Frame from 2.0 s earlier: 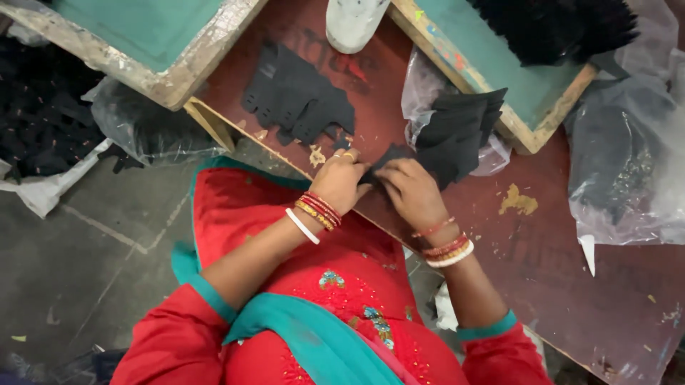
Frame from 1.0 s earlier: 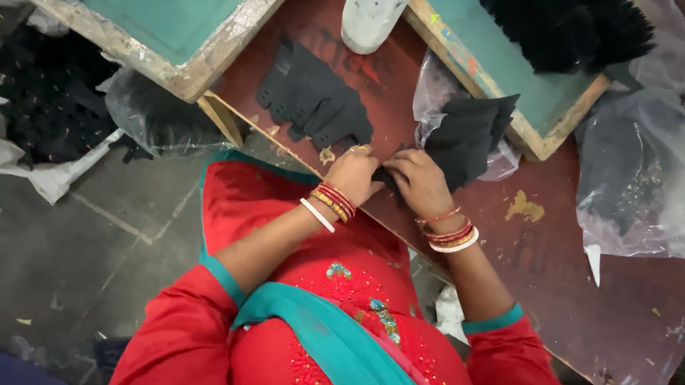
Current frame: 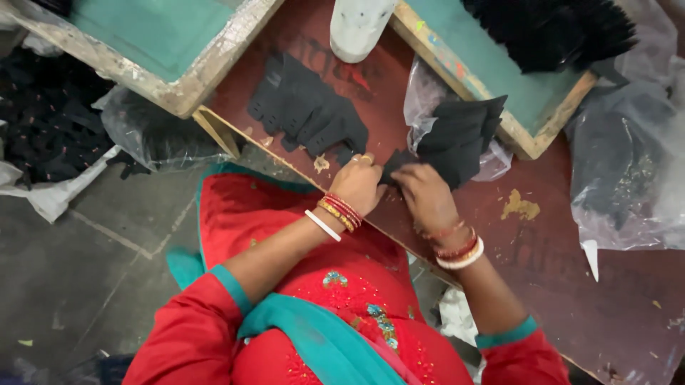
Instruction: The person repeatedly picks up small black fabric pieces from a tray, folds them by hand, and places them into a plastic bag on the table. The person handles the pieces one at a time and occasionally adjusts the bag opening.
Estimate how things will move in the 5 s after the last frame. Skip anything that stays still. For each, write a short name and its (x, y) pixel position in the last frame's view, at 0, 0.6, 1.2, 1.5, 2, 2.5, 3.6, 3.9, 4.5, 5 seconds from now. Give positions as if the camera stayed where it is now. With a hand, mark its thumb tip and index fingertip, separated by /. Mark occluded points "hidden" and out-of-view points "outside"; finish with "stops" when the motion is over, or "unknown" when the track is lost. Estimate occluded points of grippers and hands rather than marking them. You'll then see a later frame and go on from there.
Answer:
black fabric piece: (394, 166) (386, 168) (336, 134) (343, 136) (343, 136) (343, 136) hidden hidden hidden hidden
black fabric piece: hidden hidden (443, 168) (449, 174) (397, 182) (394, 177) (358, 138) stops
black fabric piece: hidden hidden hidden hidden (458, 198) (458, 198) (405, 193) (406, 188) (384, 153) (326, 61)
bunch of black fabric pieces: (456, 130) (456, 130) (456, 130) (456, 130) (456, 130) (456, 130) (456, 130) (456, 130) (456, 130) (457, 153)
left hand: (382, 187)/(375, 176) (378, 192)/(366, 177) (347, 149)/(336, 125) (420, 186)/(417, 160) (375, 195)/(377, 171) (377, 194)/(374, 176) (391, 191)/(390, 183) (393, 188)/(391, 180) (365, 166)/(361, 151) (432, 170)/(444, 124)
right hand: (402, 185)/(395, 174) (398, 180)/(390, 169) (452, 198)/(453, 188) (473, 198)/(474, 187) (416, 196)/(412, 184) (402, 208)/(396, 199) (416, 194)/(414, 185) (414, 198)/(409, 188) (451, 192)/(452, 184) (466, 190)/(470, 182)

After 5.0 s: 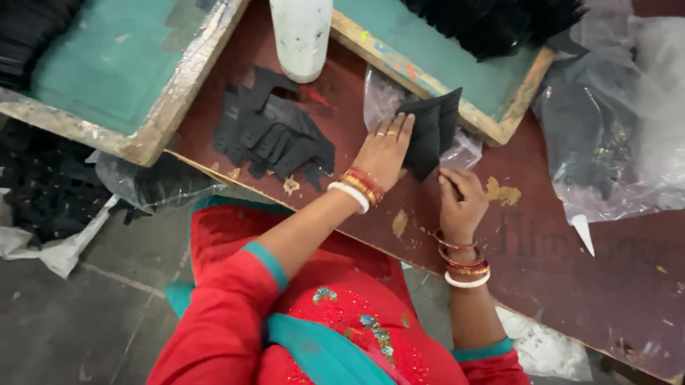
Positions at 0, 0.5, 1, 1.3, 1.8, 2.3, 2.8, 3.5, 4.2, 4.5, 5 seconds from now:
black fabric piece: (267, 87) (267, 87) (267, 87) (267, 87) (267, 87) (267, 87) (267, 87) (267, 87) (270, 85) (260, 78) (293, 112)
bunch of black fabric pieces: (420, 144) (421, 137) (389, 149) (391, 158) (360, 148) stops
black fabric piece: hidden hidden hidden hidden (381, 193) (355, 174) (299, 119) hidden hidden hidden hidden
left hand: (405, 164)/(407, 118) (400, 156)/(404, 118) (365, 180)/(359, 127) (385, 217)/(372, 147) (372, 206)/(373, 188) (356, 185)/(351, 167) (373, 196)/(366, 177) (371, 193)/(363, 181) (264, 97)/(248, 92) (251, 99)/(242, 96) (356, 195)/(350, 174)
right hand: (441, 178)/(443, 170) (454, 177)/(456, 170) (454, 176)/(455, 169) (449, 178)/(451, 171) (394, 194)/(389, 183) (421, 201)/(417, 191) (387, 187)/(382, 176) (389, 186)/(380, 174) (427, 170)/(427, 159) (429, 169)/(428, 158) (400, 181)/(397, 170)

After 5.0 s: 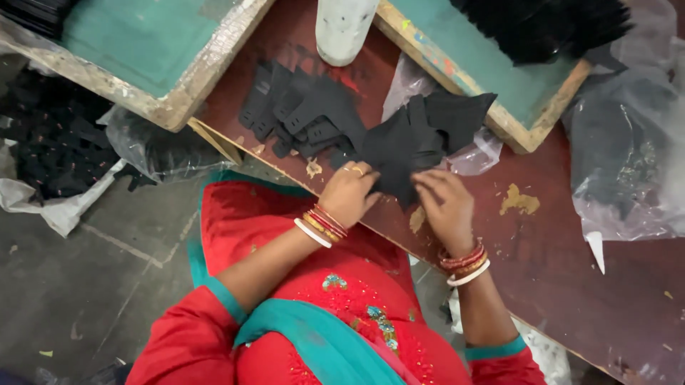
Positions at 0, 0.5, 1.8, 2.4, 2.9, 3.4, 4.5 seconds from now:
black fabric piece: (394, 180) (384, 178) (327, 112) hidden hidden hidden hidden
black fabric piece: hidden hidden (398, 178) (393, 178) (327, 110) hidden hidden
pile of black fabric pieces: (300, 109) (300, 109) (300, 109) (300, 109) (300, 109) (297, 120) (277, 95)
left hand: (377, 194)/(374, 171) (376, 195)/(373, 182) (386, 198)/(385, 178) (389, 199)/(382, 176) (390, 197)/(387, 178) (330, 158)/(343, 116) (376, 194)/(376, 175)
right hand: (425, 185)/(424, 173) (397, 197)/(390, 185) (417, 207)/(413, 195) (413, 187)/(408, 176) (427, 200)/(423, 189) (455, 190)/(457, 180) (402, 190)/(397, 180)

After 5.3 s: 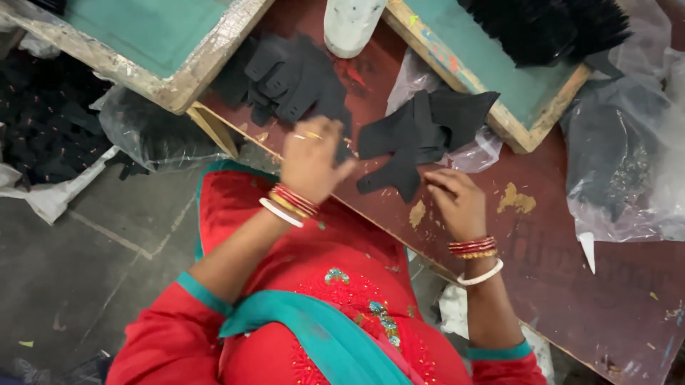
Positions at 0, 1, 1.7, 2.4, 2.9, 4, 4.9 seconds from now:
black fabric piece: (333, 123) (314, 97) hidden hidden hidden hidden hidden
black fabric piece: (393, 175) (338, 125) (327, 114) hidden hidden hidden hidden
black fabric piece: hidden (395, 172) (398, 174) (398, 170) (395, 167) (328, 104) hidden
left hand: (356, 165)/(345, 131) (360, 152)/(348, 126) (381, 186)/(373, 172) (379, 185)/(377, 168) (380, 186)/(378, 171) (383, 183)/(378, 168) (389, 180)/(379, 168)
right hand: (432, 185)/(430, 173) (432, 173)/(430, 163) (425, 185)/(421, 174) (416, 175)/(414, 166) (405, 188)/(401, 178) (412, 191)/(408, 181) (415, 179)/(411, 170)

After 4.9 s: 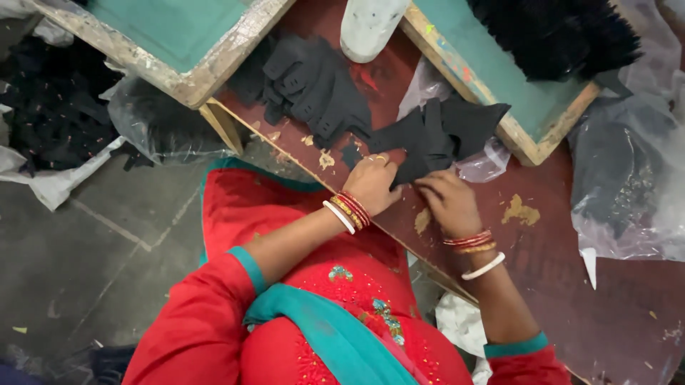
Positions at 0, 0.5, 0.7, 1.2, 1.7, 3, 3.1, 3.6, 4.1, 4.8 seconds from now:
bunch of black fabric pieces: (417, 136) (428, 141) (437, 150) (441, 142) (441, 142) (441, 142) (441, 142) (441, 142) (447, 151) (431, 165)
black fabric piece: (411, 169) (345, 122) (345, 122) (345, 122) hidden hidden hidden hidden hidden hidden
black fabric piece: hidden hidden (418, 172) (407, 178) (354, 120) (349, 121) (349, 121) hidden hidden hidden
black fabric piece: hidden hidden hidden hidden (414, 179) (405, 174) (404, 173) (355, 102) (361, 116) (361, 116)
left hand: (400, 189)/(391, 176) (392, 153)/(384, 124) (398, 177)/(397, 165) (398, 191)/(398, 172) (389, 171)/(374, 143) (399, 187)/(389, 177) (399, 184)/(389, 174) (381, 140)/(383, 121) (422, 139)/(423, 137) (402, 190)/(403, 168)
right hand: (426, 189)/(423, 181) (460, 171)/(461, 163) (454, 178)/(456, 168) (413, 191)/(411, 181) (443, 192)/(442, 180) (411, 167)/(407, 158) (415, 174)/(409, 165) (483, 182)/(487, 175) (488, 177)/(491, 169) (463, 180)/(465, 170)

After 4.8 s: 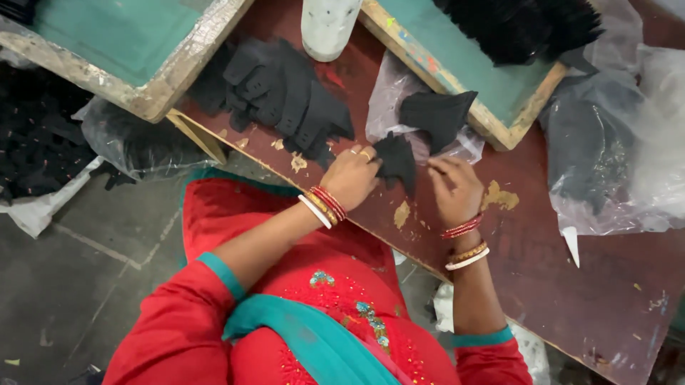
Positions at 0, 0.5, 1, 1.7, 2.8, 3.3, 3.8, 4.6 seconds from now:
black fabric piece: hidden (385, 164) (335, 113) (334, 110) hidden hidden hidden hidden
black fabric piece: hidden hidden hidden (359, 165) (312, 100) (312, 100) (312, 100) (354, 80)
black fabric piece: hidden hidden hidden hidden (395, 156) (378, 161) (386, 161) hidden
left hand: (378, 185)/(377, 162) (373, 183)/(372, 171) (353, 166)/(345, 136) (381, 180)/(375, 165) (377, 164)/(374, 141) (373, 173)/(366, 166) (373, 175)/(364, 161) (365, 83)/(352, 71)
right hand: (436, 169)/(436, 160) (401, 179)/(395, 168) (450, 180)/(449, 170) (416, 186)/(408, 175) (421, 175)/(416, 165) (393, 158)/(387, 150) (411, 178)/(406, 169) (438, 167)/(436, 158)

